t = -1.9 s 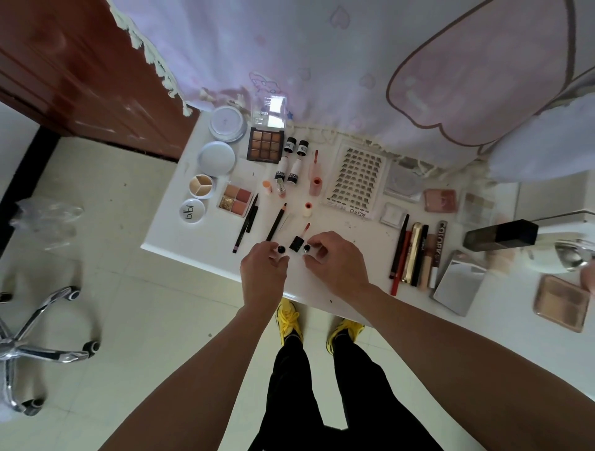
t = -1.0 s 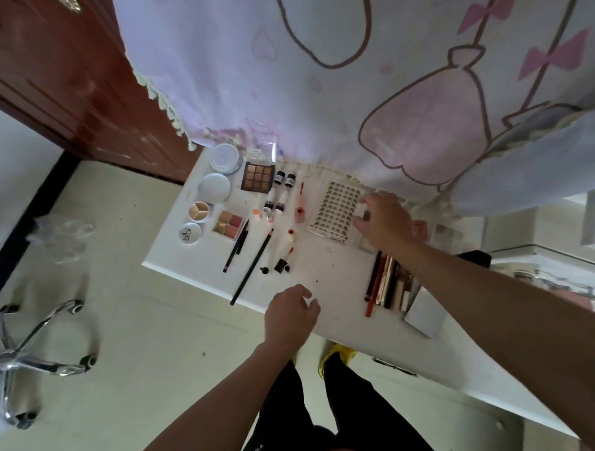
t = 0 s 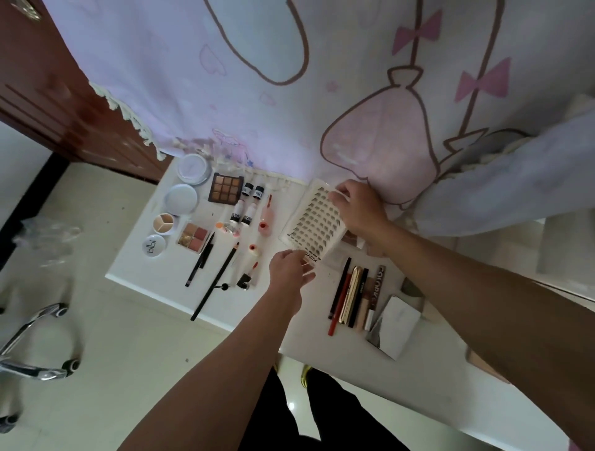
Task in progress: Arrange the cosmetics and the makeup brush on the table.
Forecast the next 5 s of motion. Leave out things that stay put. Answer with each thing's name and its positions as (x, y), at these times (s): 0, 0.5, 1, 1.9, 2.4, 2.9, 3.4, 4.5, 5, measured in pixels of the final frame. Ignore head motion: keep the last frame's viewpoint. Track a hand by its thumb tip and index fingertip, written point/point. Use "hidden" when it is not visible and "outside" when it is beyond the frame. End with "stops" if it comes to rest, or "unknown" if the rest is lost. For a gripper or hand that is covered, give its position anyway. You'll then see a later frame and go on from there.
clear false eyelash case: (316, 223) (343, 236) (352, 211) (244, 163) (285, 219) (303, 157) (327, 195) (286, 249) (295, 248)
left hand: (302, 255)/(303, 255) (305, 235)/(318, 234) (346, 252)/(307, 158) (161, 142)/(173, 126) (211, 213)/(224, 185) (237, 154)/(262, 144) (249, 137)/(281, 177) (209, 140)/(307, 215) (226, 158)/(302, 228)
right hand: (331, 190)/(335, 192) (370, 193)/(365, 200) (401, 191)/(400, 193) (348, 208)/(335, 191) (354, 279)/(337, 220) (367, 211)/(368, 178) (389, 203)/(382, 192) (323, 313)/(304, 257) (327, 320)/(304, 257)

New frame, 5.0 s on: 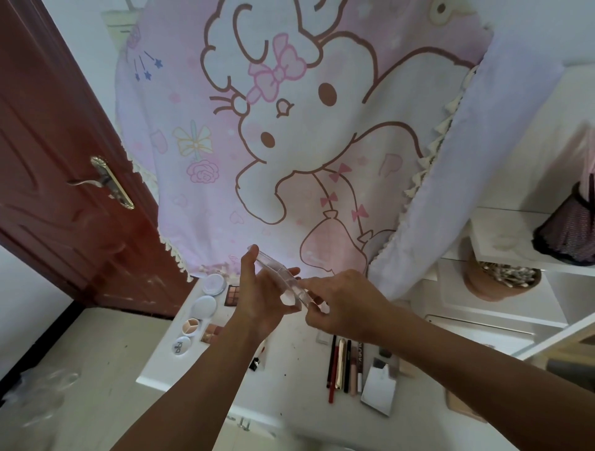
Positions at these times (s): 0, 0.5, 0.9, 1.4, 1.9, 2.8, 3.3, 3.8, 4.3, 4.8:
clear false eyelash case: (288, 280) (279, 285) (286, 284) (294, 299) (296, 335) (294, 290) (293, 290) (288, 293) stops
left hand: (260, 248)/(291, 276) (242, 253)/(287, 263) (250, 257)/(280, 266) (266, 276)/(286, 281) (275, 323)/(289, 328) (289, 323)/(291, 324) (290, 323)/(293, 325) (288, 327)/(290, 331) (294, 338)/(298, 341) (299, 350)/(302, 354)
right hand: (305, 304)/(292, 282) (308, 300)/(303, 284) (326, 297)/(322, 285) (335, 244)/(334, 245) (351, 277)/(348, 284) (321, 265)/(318, 267) (318, 268)/(317, 278) (323, 282)/(324, 287) (330, 312)/(332, 297) (333, 326)/(334, 311)

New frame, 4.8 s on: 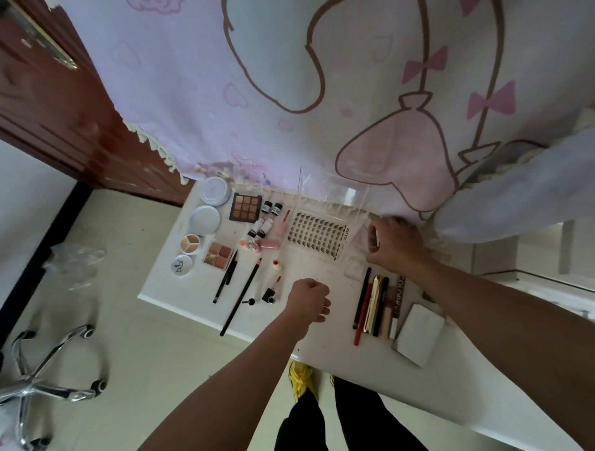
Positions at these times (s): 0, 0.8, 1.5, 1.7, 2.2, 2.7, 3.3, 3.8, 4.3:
square mirrored powder compact: (372, 238) (309, 263) (198, 255) (202, 256) (209, 250) (210, 254) (212, 244) (304, 256) (353, 314)
left hand: (324, 291)/(327, 294) (293, 263)/(292, 266) (185, 267)/(185, 266) (189, 268)/(189, 265) (197, 261)/(196, 258) (197, 266)/(199, 262) (197, 254)/(196, 250) (283, 255)/(284, 257) (333, 316)/(339, 275)
right hand: (370, 262)/(374, 242) (310, 296)/(306, 249) (257, 243)/(276, 242) (259, 241)/(273, 240) (271, 239)/(282, 243) (269, 252)/(272, 244) (288, 238)/(282, 228) (343, 243)/(341, 251) (377, 305)/(377, 313)

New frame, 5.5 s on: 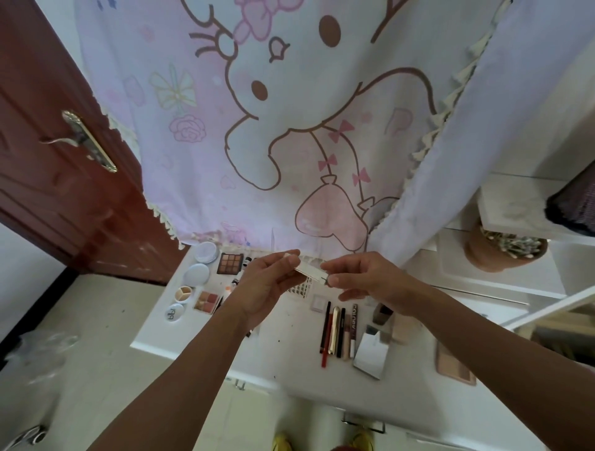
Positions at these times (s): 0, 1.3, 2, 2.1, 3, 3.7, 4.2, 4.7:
square mirrored powder compact: (312, 272) (280, 262) (307, 262) (312, 260) (318, 258) (308, 260) (310, 268) (310, 268)
left hand: (296, 259)/(304, 256) (272, 242)/(295, 244) (296, 250)/(308, 248) (303, 255)/(311, 248) (315, 276)/(313, 257) (300, 253)/(300, 263) (305, 262)/(302, 271) (304, 269)/(304, 266)
right hand: (328, 285)/(318, 271) (315, 274)/(317, 262) (319, 287)/(322, 263) (323, 282)/(325, 258) (336, 271)/(333, 258) (316, 256)/(317, 255) (315, 266)/(317, 267) (318, 273)/(323, 272)

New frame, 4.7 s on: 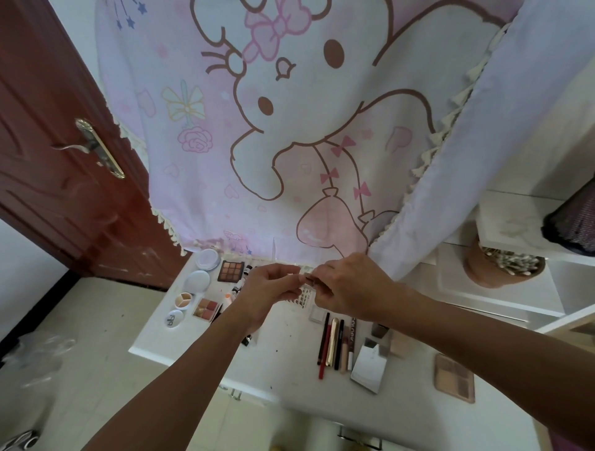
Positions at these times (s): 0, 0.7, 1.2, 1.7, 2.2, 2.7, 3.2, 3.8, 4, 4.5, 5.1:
square mirrored powder compact: (309, 279) (316, 279) (306, 312) (278, 313) (271, 304) (277, 326) stops
small clear square case: (318, 314) (318, 314) (318, 314) (318, 314) (318, 314) (318, 314) (317, 308) (311, 297) (312, 297) (305, 299) (309, 286)
left hand: (304, 280)/(304, 276) (296, 292)/(299, 264) (290, 341)/(287, 335) (279, 355)/(267, 352) (279, 349)/(264, 347) (292, 353)/(293, 348) (285, 340)/(290, 337) (305, 298)/(308, 299) (306, 301)/(307, 300) (295, 297)/(297, 294) (301, 297)/(299, 284)
right hand: (316, 284)/(322, 283) (331, 261)/(324, 271) (331, 285)/(330, 295) (290, 301)/(296, 309) (287, 295)/(291, 302) (319, 295)/(322, 292) (319, 317)/(323, 305) (314, 311)/(304, 284) (314, 309)/(303, 282) (317, 294)/(316, 293) (319, 288)/(321, 286)

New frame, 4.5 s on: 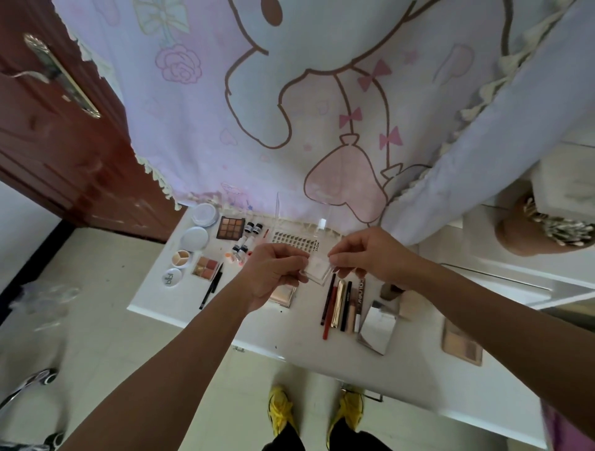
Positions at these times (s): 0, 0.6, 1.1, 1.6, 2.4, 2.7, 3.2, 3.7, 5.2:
small clear square case: (318, 268) (324, 255) (324, 263) (320, 256) (318, 255) (316, 251) (320, 260) (320, 246) (316, 247)
left hand: (305, 263)/(308, 261) (314, 266)/(311, 250) (315, 271)/(316, 254) (306, 259)/(314, 252) (305, 258)/(312, 250) (309, 258)/(312, 245) (309, 252)/(313, 254) (306, 261)/(305, 254) (306, 252)/(309, 244)
right hand: (332, 262)/(329, 260) (335, 256)/(336, 253) (332, 272)/(330, 260) (327, 258)/(326, 253) (320, 255)/(319, 248) (321, 255)/(323, 245) (334, 250)/(324, 246) (337, 244)/(334, 248) (321, 252)/(320, 247)

